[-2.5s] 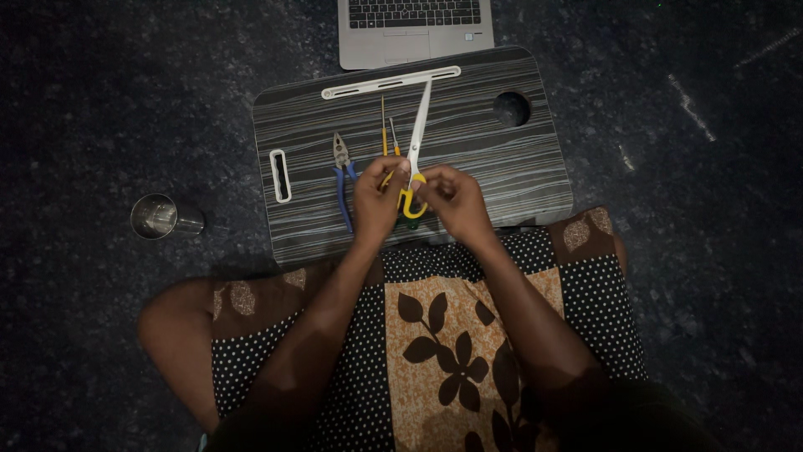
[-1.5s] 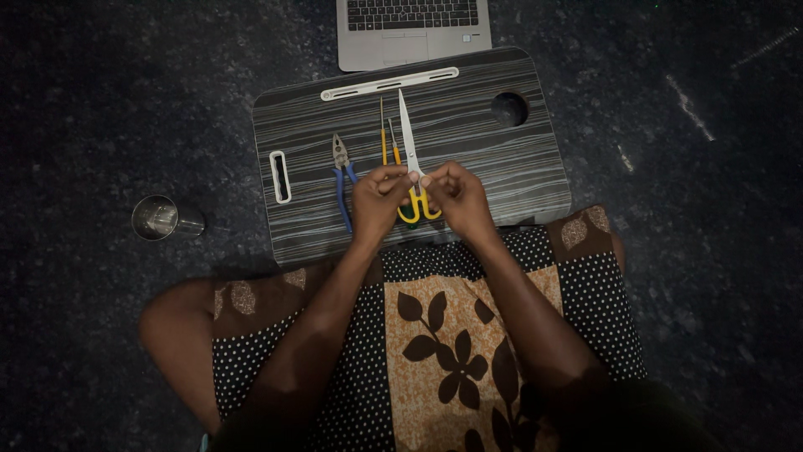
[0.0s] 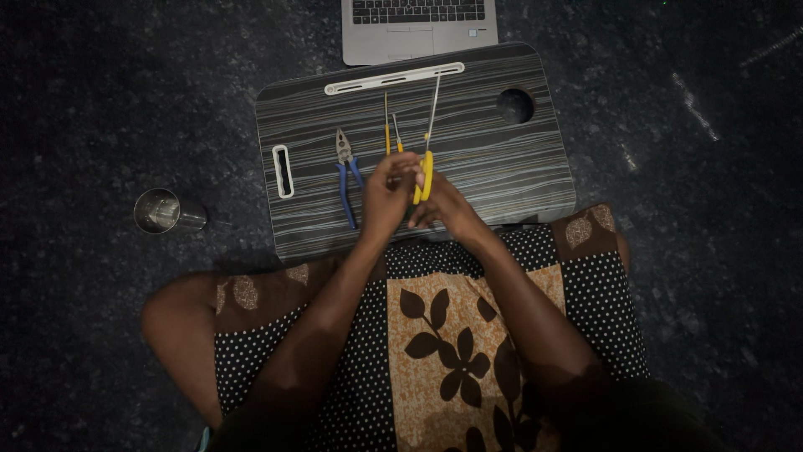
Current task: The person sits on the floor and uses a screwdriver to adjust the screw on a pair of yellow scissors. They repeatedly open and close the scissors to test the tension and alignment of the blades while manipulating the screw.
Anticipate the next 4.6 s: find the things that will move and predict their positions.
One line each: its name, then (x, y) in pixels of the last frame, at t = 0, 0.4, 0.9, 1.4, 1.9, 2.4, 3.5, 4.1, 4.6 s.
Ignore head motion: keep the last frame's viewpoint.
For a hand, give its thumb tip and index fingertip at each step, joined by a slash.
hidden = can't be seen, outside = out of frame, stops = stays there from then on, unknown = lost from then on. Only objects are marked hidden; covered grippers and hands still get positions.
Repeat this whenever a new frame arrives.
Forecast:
yellow-handled scissors: (429, 143) (418, 139) (435, 149) (453, 168) (470, 178) (468, 176) (455, 173) (453, 174) (446, 156)
left hand: (415, 173)/(414, 159) (411, 170)/(412, 155) (420, 178)/(423, 167) (430, 185)/(414, 165) (451, 215)/(449, 203) (449, 224)/(445, 206) (440, 218)/(424, 189) (437, 218)/(422, 191) (430, 199)/(407, 175)
right hand: (424, 175)/(417, 175) (419, 177)/(409, 176) (453, 151)/(462, 141) (482, 139)/(490, 152) (495, 136)/(505, 133) (509, 137)/(512, 129) (508, 131)/(504, 130) (506, 132)/(503, 130) (505, 135)/(497, 133)

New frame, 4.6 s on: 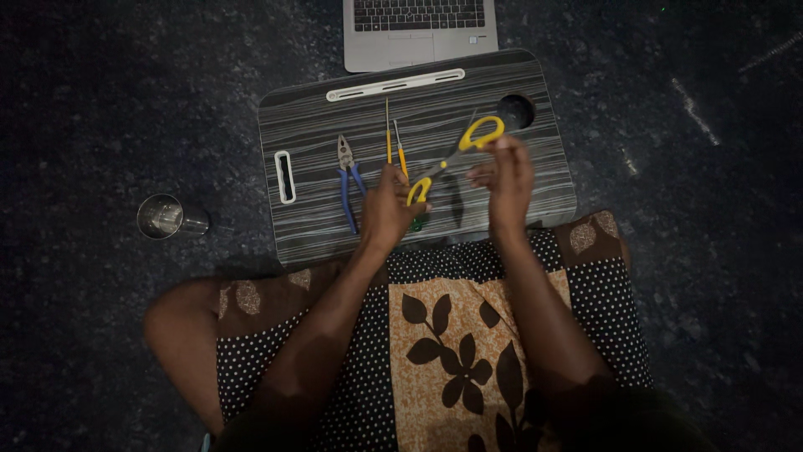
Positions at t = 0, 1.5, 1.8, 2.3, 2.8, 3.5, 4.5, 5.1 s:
yellow-handled scissors: (444, 163) (473, 154) (472, 154) (471, 154) (473, 153) (468, 154) (459, 141) (447, 132)
left hand: (428, 205)/(406, 181) (436, 197)/(439, 203) (435, 196)/(439, 203) (435, 196)/(436, 202) (434, 190)/(426, 195) (436, 191)/(435, 183) (420, 169)/(438, 179) (413, 163)/(433, 174)
right hand: (503, 142)/(494, 140) (473, 152)/(462, 152) (472, 153)/(460, 153) (472, 153)/(459, 152) (459, 156)/(452, 157) (459, 163)/(448, 157) (526, 134)/(519, 135) (491, 140)/(480, 156)

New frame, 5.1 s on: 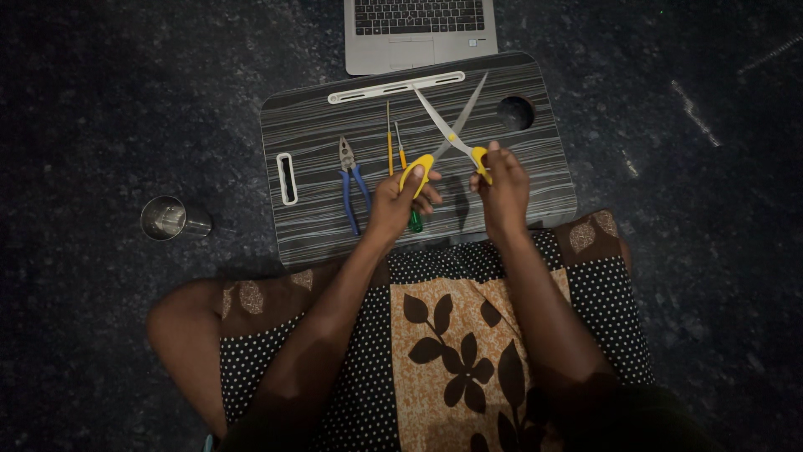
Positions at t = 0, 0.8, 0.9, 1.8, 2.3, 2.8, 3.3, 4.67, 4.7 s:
yellow-handled scissors: (452, 137) (441, 131) (441, 132) (433, 134) (433, 134) (433, 134) (433, 132) (455, 159) (452, 159)
left hand: (418, 167)/(437, 178) (412, 165)/(431, 178) (412, 165)/(430, 180) (419, 170)/(427, 191) (419, 169)/(428, 192) (418, 169)/(427, 192) (419, 171)/(429, 188) (446, 198)/(444, 207) (445, 197)/(444, 206)
right hand: (495, 145)/(484, 160) (474, 153)/(461, 166) (473, 153)/(459, 166) (442, 171)/(436, 185) (442, 170)/(436, 186) (442, 170)/(436, 187) (442, 172)/(436, 183) (453, 163)/(444, 166) (452, 163)/(444, 165)

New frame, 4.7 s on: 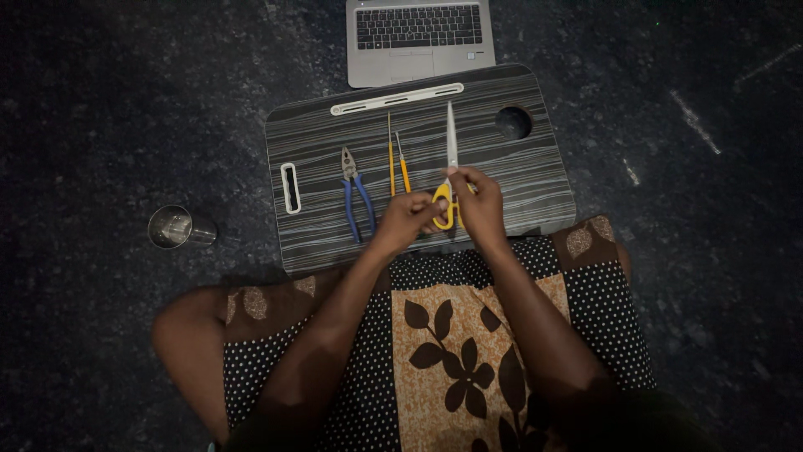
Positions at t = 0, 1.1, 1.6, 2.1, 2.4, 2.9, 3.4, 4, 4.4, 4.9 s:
yellow-handled scissors: (452, 167) (414, 141) (430, 145) (452, 134) (452, 138) (442, 140) (428, 134) (417, 134) (430, 140) (407, 176)
left hand: (445, 204)/(444, 213) (415, 179)/(416, 180) (427, 183)/(426, 180) (427, 183)/(424, 168) (426, 180)/(433, 176) (436, 191)/(428, 171) (435, 192)/(430, 171) (430, 191)/(404, 153) (435, 195)/(409, 153) (429, 199)/(417, 157)
right hand: (451, 171)/(444, 173) (449, 178)/(455, 164) (425, 195)/(434, 171) (425, 192)/(457, 162) (437, 177)/(441, 167) (434, 183)/(436, 175) (432, 185)/(423, 180) (432, 186)/(428, 179) (428, 188)/(423, 186) (412, 208)/(408, 205)

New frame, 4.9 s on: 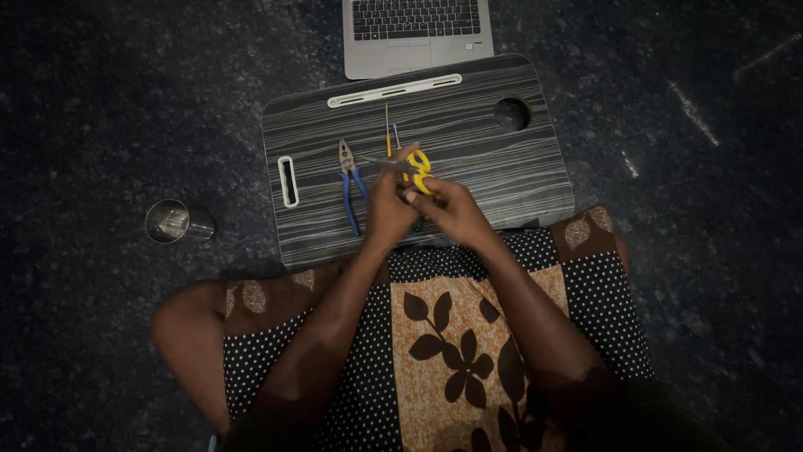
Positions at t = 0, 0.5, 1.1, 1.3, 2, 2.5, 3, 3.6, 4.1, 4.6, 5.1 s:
yellow-handled scissors: (405, 167) (411, 176) (464, 141) (450, 143) (443, 141) (431, 143) (430, 149) (427, 147) (425, 141) (433, 142) (432, 142)
left hand: (428, 191)/(416, 148) (431, 192)/(432, 143) (432, 197)/(419, 147) (431, 200)/(422, 150) (429, 199)/(433, 156) (436, 191)/(418, 149) (439, 201)/(426, 159) stops
right hand: (411, 200)/(407, 197) (411, 201)/(417, 211) (423, 182)/(438, 142) (419, 185)/(428, 149) (420, 185)/(427, 158) (432, 177)/(419, 181) (428, 178)/(415, 195) (427, 176)/(410, 191) (432, 177)/(428, 176) (427, 180)/(423, 183) (428, 180)/(423, 184)

